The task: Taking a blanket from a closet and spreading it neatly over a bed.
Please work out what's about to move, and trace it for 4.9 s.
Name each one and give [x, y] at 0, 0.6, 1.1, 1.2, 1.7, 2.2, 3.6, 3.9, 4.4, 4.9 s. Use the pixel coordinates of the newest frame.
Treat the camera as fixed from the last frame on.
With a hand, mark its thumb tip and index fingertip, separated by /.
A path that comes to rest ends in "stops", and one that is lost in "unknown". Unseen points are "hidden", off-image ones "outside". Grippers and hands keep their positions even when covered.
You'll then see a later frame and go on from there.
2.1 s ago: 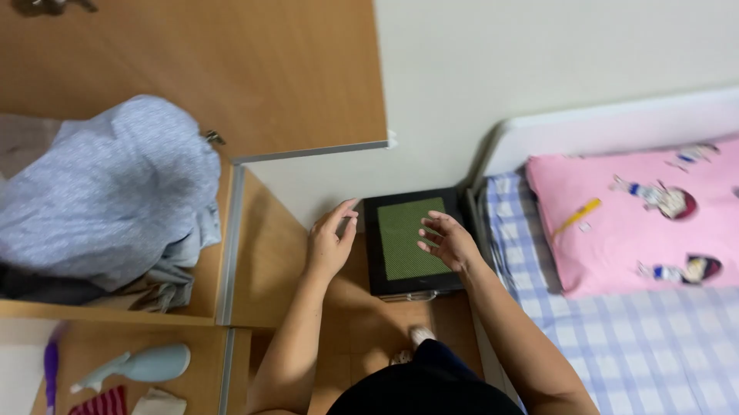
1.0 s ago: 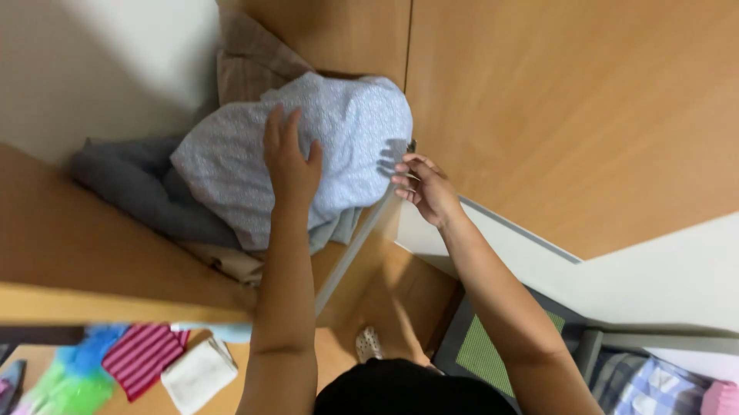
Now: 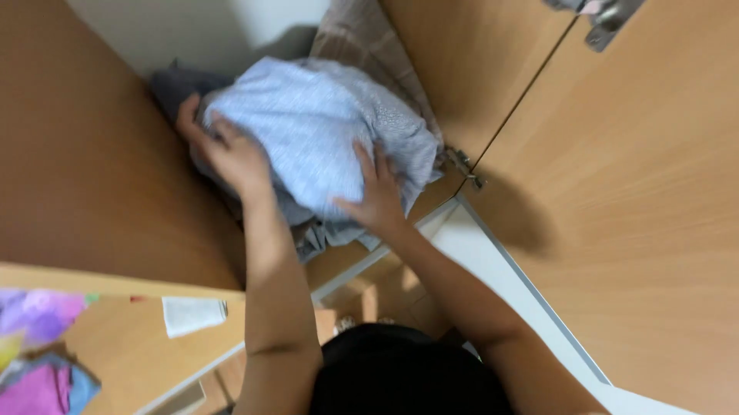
light blue patterned sheet: [318, 133] [276, 88] [276, 87] [273, 92] [272, 95] [281, 96] hidden hidden hidden hidden
beige striped blanket: [369, 52] [369, 52] [398, 96] [398, 97] [400, 111] [479, 237] outside outside outside outside
left hand: [215, 114]/[196, 100] [350, 124]/[320, 96] [324, 116]/[313, 106] [329, 119]/[328, 119] [351, 142]/[343, 114] [405, 171]/[411, 162] outside outside outside outside
right hand: [332, 202]/[356, 141] [405, 97]/[398, 86] [405, 136]/[411, 134] [406, 132]/[409, 130] [420, 146]/[414, 154] [550, 191]/[553, 205] outside outside outside outside

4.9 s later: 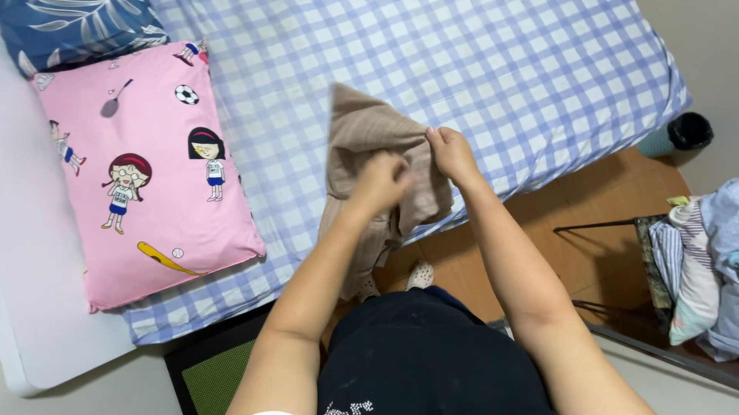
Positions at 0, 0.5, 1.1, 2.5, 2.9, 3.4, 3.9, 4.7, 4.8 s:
beige striped blanket: [375, 161] [386, 194] [393, 190] [392, 178] [407, 186] [458, 189] [457, 197] [464, 178] [465, 179]
left hand: [411, 179]/[406, 169] [397, 142]/[399, 135] [411, 138]/[406, 125] [460, 164]/[458, 164] [465, 160]/[448, 159] [448, 149]/[442, 148] [467, 137]/[461, 138] [485, 105]/[487, 107] [487, 100]/[489, 102]
right hand: [428, 129]/[432, 146] [421, 134]/[409, 126] [423, 140]/[413, 143] [461, 150]/[461, 155] [439, 136]/[442, 139] [465, 119]/[454, 116] [467, 140]/[460, 141] [500, 91]/[495, 100] [497, 96]/[492, 102]

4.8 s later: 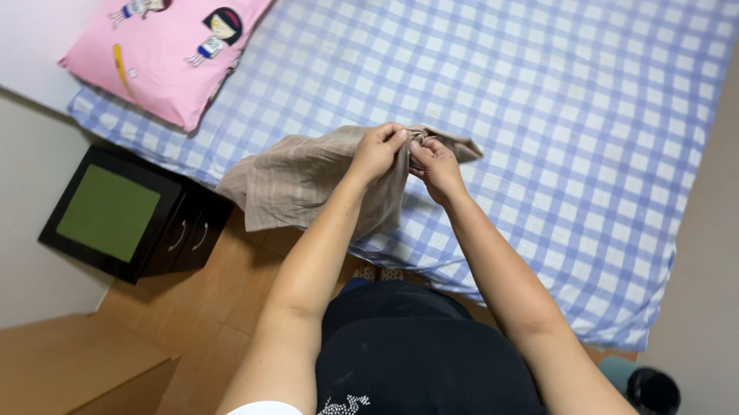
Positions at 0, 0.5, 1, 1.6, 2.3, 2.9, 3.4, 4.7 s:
beige striped blanket: [335, 179] [377, 154] [387, 168] [445, 184] [483, 183] [551, 207] [617, 216] [654, 229]
left hand: [406, 134]/[410, 140] [329, 76]/[340, 72] [483, 68]/[496, 76] [536, 210]/[521, 170] [527, 124]/[515, 115] [614, 178]/[613, 178] [649, 145]/[663, 138] [705, 182]/[709, 180]
right hand: [419, 139]/[414, 143] [524, 171]/[534, 170] [430, 200]/[450, 161] [591, 150]/[561, 150] [611, 188]/[593, 180] outside [620, 242]/[596, 241] outside

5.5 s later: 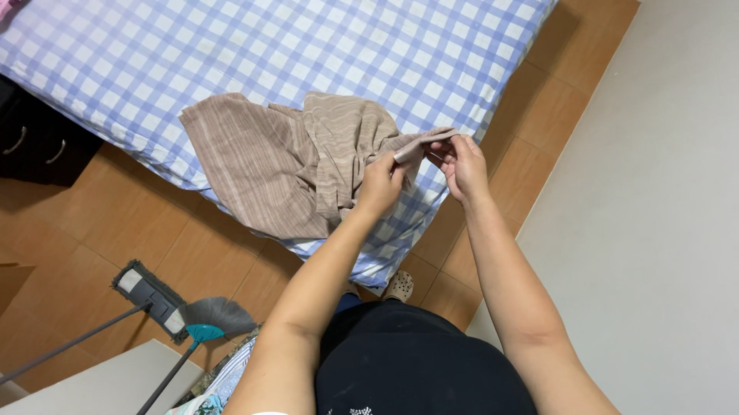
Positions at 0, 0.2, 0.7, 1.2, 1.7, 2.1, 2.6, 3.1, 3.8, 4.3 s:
beige striped blanket: [303, 161] [297, 163] [290, 168] [284, 170] [282, 173] [285, 177] [296, 165] [330, 155] [415, 137] [431, 146]
left hand: [405, 163]/[402, 157] [408, 153]/[405, 158] [403, 171]/[401, 163] [399, 182]/[396, 172] [386, 171]/[389, 172] [331, 133]/[342, 138] [382, 193]/[381, 182] [478, 158]/[470, 158] [450, 110]/[452, 100] [488, 144]/[476, 135]
right hand: [457, 136]/[447, 137] [419, 165]/[421, 157] [415, 157]/[414, 160] [412, 169]/[407, 177] [403, 174]/[401, 171] [447, 166]/[449, 171] [493, 170]/[484, 162] [468, 168]/[453, 145] [563, 119]/[565, 104] [532, 108]/[519, 106]

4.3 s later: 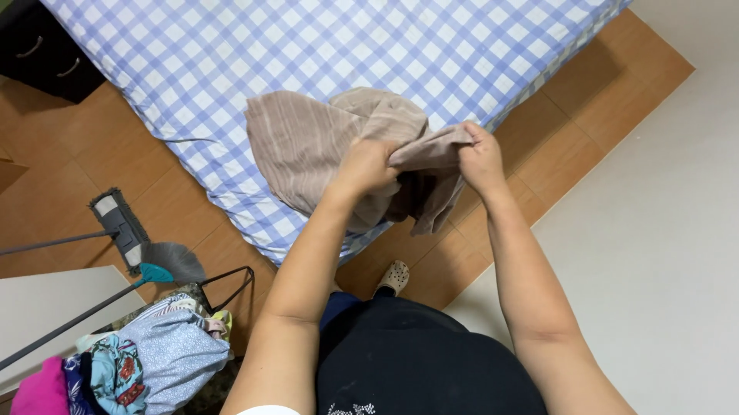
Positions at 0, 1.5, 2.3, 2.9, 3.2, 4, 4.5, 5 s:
beige striped blanket: [344, 152] [418, 104] [425, 86] [420, 84] [437, 83] [518, 44] [536, 8] outside
left hand: [400, 167]/[393, 154] outside [422, 34]/[437, 22] outside [460, 28]/[456, 36] outside outside outside
right hand: [461, 142]/[447, 137] [586, 56]/[582, 71] [575, 27]/[564, 31] [525, 15]/outside outside outside outside/[644, 6] outside

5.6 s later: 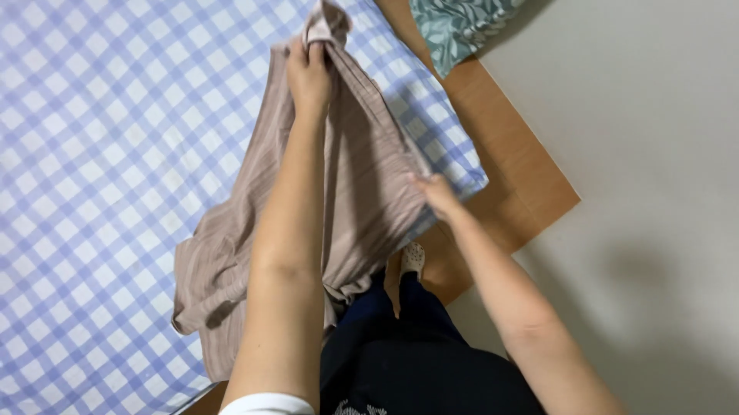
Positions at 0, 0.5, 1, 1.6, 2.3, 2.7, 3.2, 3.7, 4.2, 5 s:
beige striped blanket: [312, 202] [297, 206] [313, 207] [327, 205] [367, 150] [359, 161] [354, 137] [368, 110] [367, 114] [365, 74]
left hand: [317, 41]/[317, 37] [387, 139]/[386, 132] [259, 84]/[269, 95] [416, 114]/[406, 112] [411, 76]/[385, 73] [383, 113]/[380, 104] [394, 87]/[356, 78] [405, 39]/[397, 32] [387, 84]/[362, 76] [338, 21]/[292, 12]
right hand: [407, 175]/[408, 184] [389, 151]/[388, 145] [410, 161]/[414, 159] [411, 108]/[406, 111] [443, 2]/[425, 14] [420, 47]/[407, 58] outside/[383, 5] [416, 41]/[381, 34] outside outside

